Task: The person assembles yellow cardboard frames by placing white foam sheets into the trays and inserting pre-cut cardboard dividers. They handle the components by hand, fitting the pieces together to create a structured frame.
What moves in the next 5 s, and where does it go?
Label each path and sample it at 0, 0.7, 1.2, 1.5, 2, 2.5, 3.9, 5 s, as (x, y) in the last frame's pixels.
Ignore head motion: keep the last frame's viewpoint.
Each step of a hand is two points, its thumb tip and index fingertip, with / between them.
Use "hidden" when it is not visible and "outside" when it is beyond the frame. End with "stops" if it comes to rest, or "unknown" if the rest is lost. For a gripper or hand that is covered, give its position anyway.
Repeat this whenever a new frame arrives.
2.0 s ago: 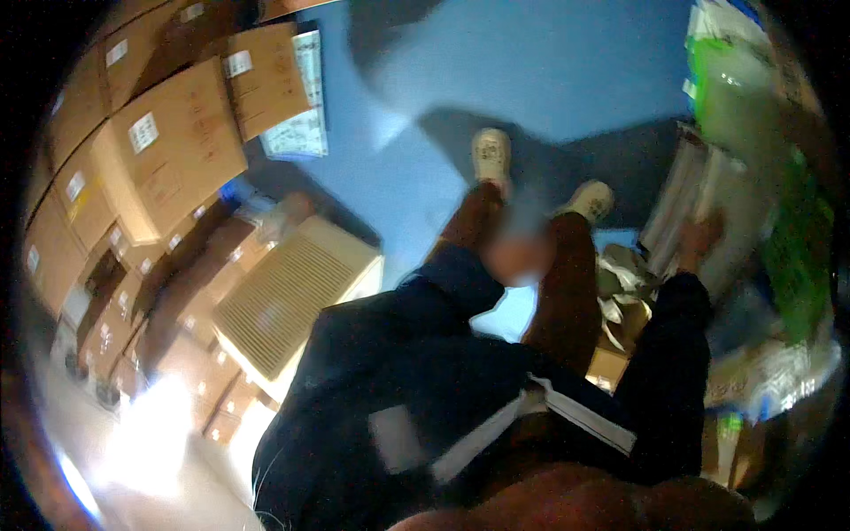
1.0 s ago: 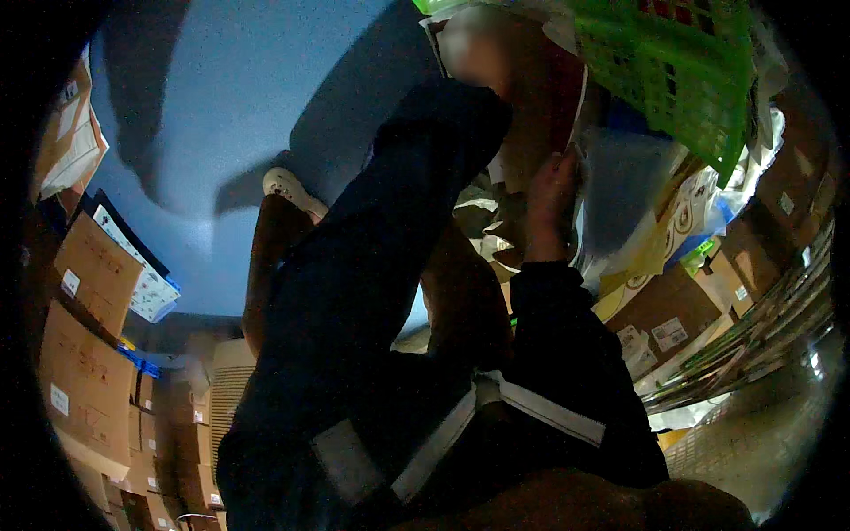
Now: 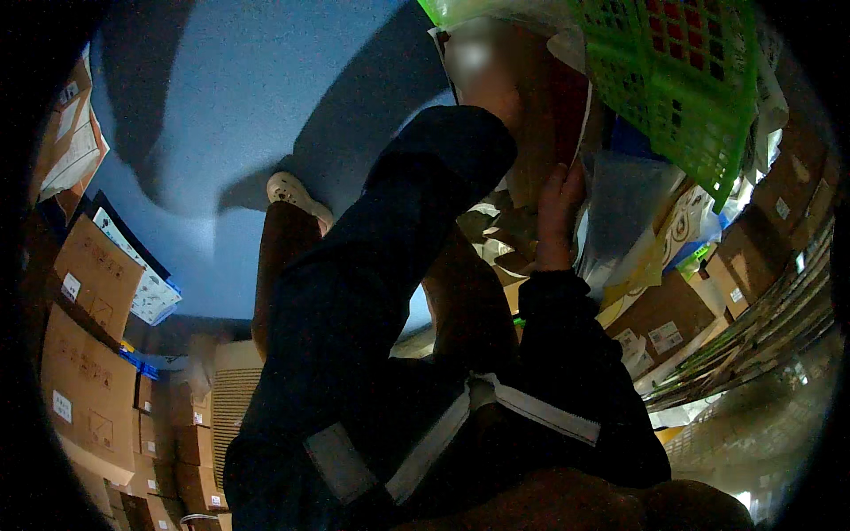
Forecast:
stack of white foam sheets: hidden hidden hidden hidden hidden hidden (493, 402) (480, 486)
brown cardboard sheet: (538, 113) (541, 115) (479, 136) (480, 120) (457, 201) (451, 304) (484, 143) hidden
left hand: (511, 86)/(503, 58) (530, 87)/(519, 78) (426, 120)/(424, 124) (419, 112)/(447, 114) (378, 248)/(419, 215) (400, 373)/(440, 323) (442, 79)/(452, 55) (483, 477)/(499, 460)
right hand: (558, 164)/(571, 153) (559, 165)/(563, 155) (515, 165)/(549, 129) (444, 170)/(481, 114) (411, 296)/(452, 228) (436, 400)/(470, 317) (513, 481)/(524, 466) (413, 512)/(417, 500)

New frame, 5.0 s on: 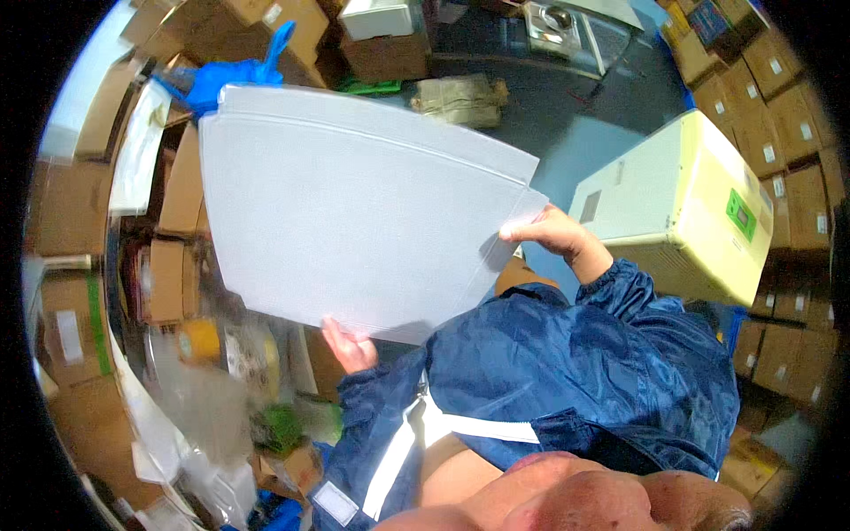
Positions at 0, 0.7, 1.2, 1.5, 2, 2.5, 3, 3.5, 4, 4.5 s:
stack of white foam sheets: (365, 212) (496, 25) outside outside outside outside outside outside outside outside
left hand: (341, 317)/(328, 307) (402, 28)/(387, 28) outside outside outside outside outside outside unknown
right hand: (504, 228)/(496, 208) (603, 49)/(599, 50) (660, 31)/(669, 41) (666, 22)/(673, 31) outside outside outside outside outside unknown

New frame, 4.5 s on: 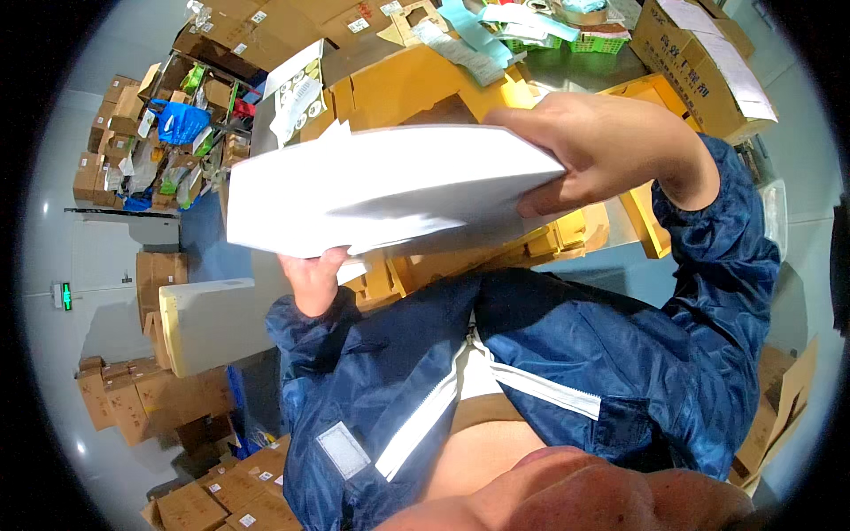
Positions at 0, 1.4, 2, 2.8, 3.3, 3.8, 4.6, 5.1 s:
stack of white foam sheets: (392, 186) hidden (339, 225) (339, 225) (339, 225) (339, 225) (339, 225) (352, 224)
white foam sheet: hidden (383, 228) (483, 218) (467, 218) (460, 197) (456, 192) (474, 190) (474, 190)
left hand: (341, 241)/(285, 207) (261, 237)/(274, 230) (391, 159)/(394, 166) (434, 308)/(413, 267) (425, 285)/(408, 258) (434, 273)/(412, 250) (395, 206)/(371, 193) (329, 270)/(314, 270)
right hand: (525, 204)/(491, 147) (474, 254)/(489, 257) (557, 221)/(560, 231) (541, 286)/(546, 230) (535, 246)/(538, 211) (523, 241)/(529, 206) (507, 174)/(514, 146) (380, 234)/(397, 217)

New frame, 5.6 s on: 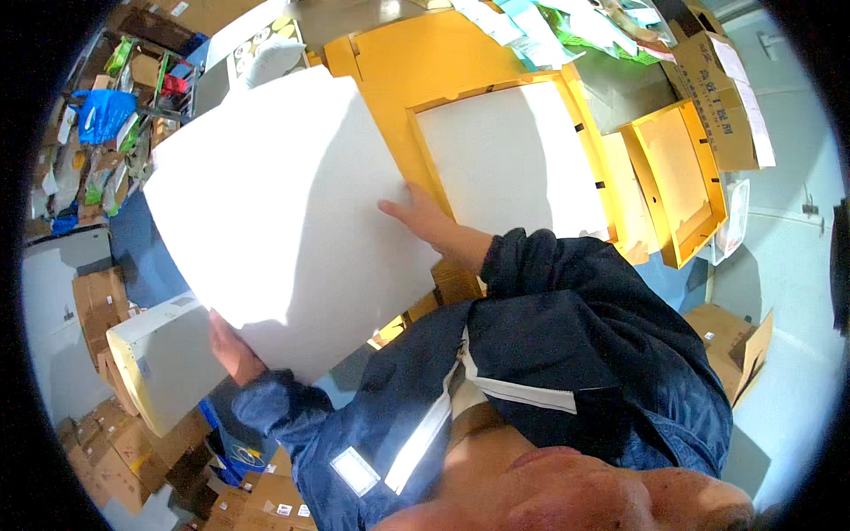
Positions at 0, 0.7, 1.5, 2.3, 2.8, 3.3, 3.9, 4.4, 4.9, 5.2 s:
stack of white foam sheets: (292, 219) (669, 255) (769, 273) (690, 173) (655, 171) (673, 177) (666, 175) stops
left hand: (215, 312)/(223, 300) (642, 328)/(621, 294) (787, 317)/(780, 302) (652, 76)/(639, 72) (603, 97)/(591, 94) (621, 106)/(607, 106) (626, 110)/(620, 107) (631, 141)/(626, 126) (660, 224)/(646, 198) (655, 258)/(654, 225)
right hand: (383, 206)/(409, 183) (744, 294)/(770, 269) (806, 320)/(822, 309) (716, 259)/(706, 269) (718, 184)/(709, 189) (725, 175)/(717, 176) (715, 181)/(711, 181) (714, 190)/(710, 191) (713, 192)/(711, 178) (710, 186)/(707, 172)

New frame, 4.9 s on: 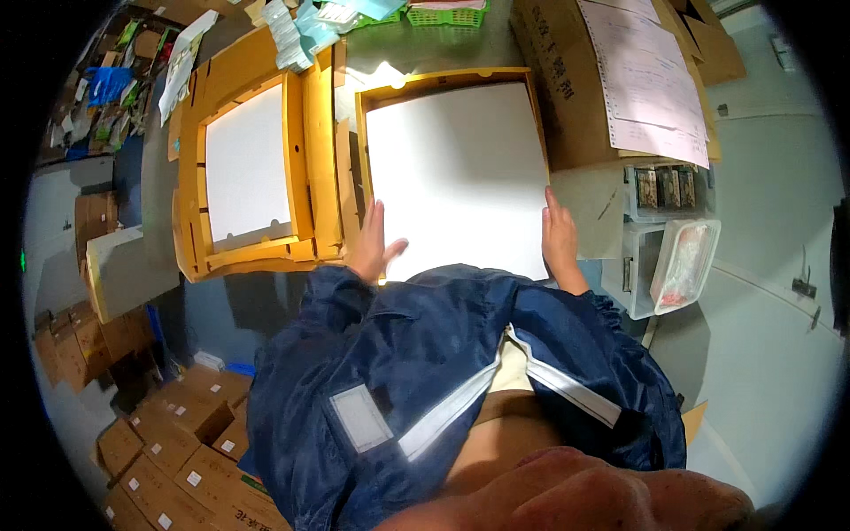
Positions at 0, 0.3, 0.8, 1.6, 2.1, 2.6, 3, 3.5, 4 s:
stack of white foam sheets: (458, 183) (449, 180) (448, 173) (446, 165) (446, 165) (456, 162) (289, 144) (266, 157) (215, 165)
yellow cardboard tray: (456, 175) (456, 175) (456, 175) (456, 175) (456, 175) (439, 166) (257, 165) (251, 168) (241, 181)
left hand: (400, 236)/(378, 200) (397, 278)/(386, 236) (389, 276)/(380, 245) (400, 271)/(384, 242) (438, 206)/(417, 172) (387, 202)/(362, 188) (204, 214)/(194, 209) (186, 202)/(200, 198) (197, 263)/(207, 247)
right hand: (545, 210)/(547, 189) (539, 201)/(539, 179) (530, 268)/(535, 209) (526, 245)/(535, 199) (475, 195)/(480, 164) (546, 189)/(551, 184) (389, 142)/(404, 118) (329, 153)/(344, 159) (279, 127)/(281, 138)

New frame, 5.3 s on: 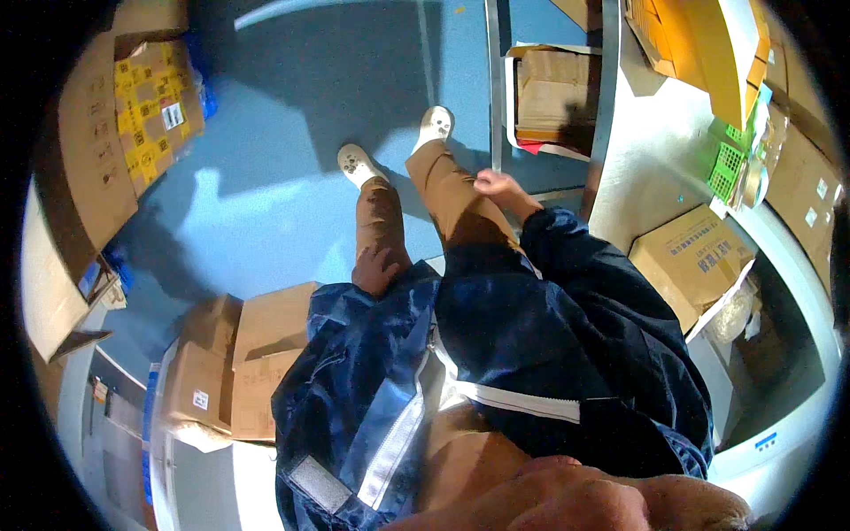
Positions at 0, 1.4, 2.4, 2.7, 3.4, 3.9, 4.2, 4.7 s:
narrow cardboard divider strip: hidden (435, 109) (416, 157) (410, 158) (409, 150) (411, 169) (389, 164) (427, 91)
bundle of flat brown cardboard pieces: (555, 96) (555, 96) (559, 77) (561, 82) (560, 82) (559, 110) (559, 110) (556, 101)
left hand: (397, 266)/(387, 249) (408, 107)/(428, 108) (422, 168)/(428, 172) (419, 169)/(421, 172) (420, 164)/(417, 168) (417, 183)/(417, 187) (393, 179)/(397, 183) (424, 111)/(425, 100)
right hand: (475, 186)/(476, 174) (451, 187)/(445, 199) (540, 66)/(547, 65) (536, 73)/(547, 71) (525, 70)/(549, 72) (521, 162)/(529, 160) (519, 139)/(528, 143) (546, 122)/(547, 120)

